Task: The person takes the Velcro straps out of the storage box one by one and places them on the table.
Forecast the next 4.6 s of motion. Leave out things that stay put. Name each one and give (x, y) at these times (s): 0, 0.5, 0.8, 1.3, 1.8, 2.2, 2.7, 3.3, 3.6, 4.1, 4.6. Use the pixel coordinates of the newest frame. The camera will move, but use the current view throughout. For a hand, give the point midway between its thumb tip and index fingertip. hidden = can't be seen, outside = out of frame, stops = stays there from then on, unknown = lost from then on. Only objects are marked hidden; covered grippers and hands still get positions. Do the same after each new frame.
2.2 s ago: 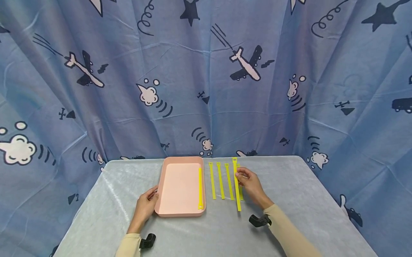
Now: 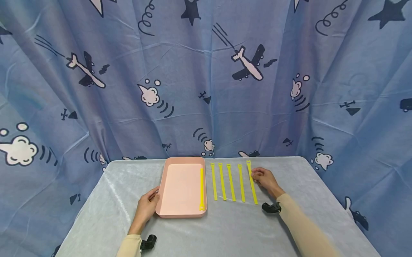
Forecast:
right hand: (258, 172) (258, 173) (260, 171) (258, 172) (249, 175) (243, 178) (230, 182) (217, 179) (213, 176) (203, 183) (198, 189)

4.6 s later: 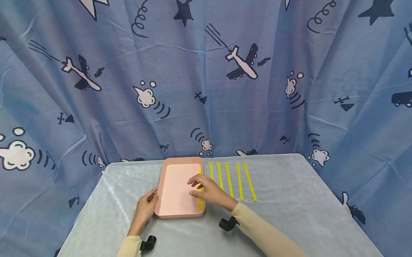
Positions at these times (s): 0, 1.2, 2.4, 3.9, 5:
yellow Velcro strap: (200, 188) (200, 189) (194, 189) (187, 188) (191, 188)
right hand: (195, 188) (201, 196) (200, 192) (190, 191) (196, 175)

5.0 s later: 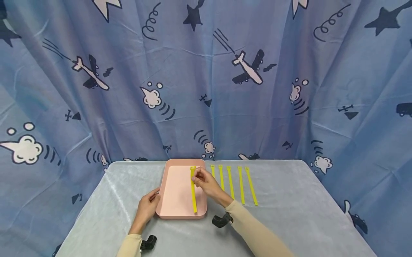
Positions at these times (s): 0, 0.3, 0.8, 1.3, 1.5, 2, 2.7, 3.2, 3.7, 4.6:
yellow Velcro strap: (194, 189) (196, 187) (200, 188) (209, 187) (214, 187) (222, 187) (235, 187) (244, 188) (253, 187) (263, 185)
right hand: (199, 177) (201, 176) (205, 177) (216, 178) (220, 177) (229, 176) (242, 175) (251, 175) (259, 174) (268, 173)

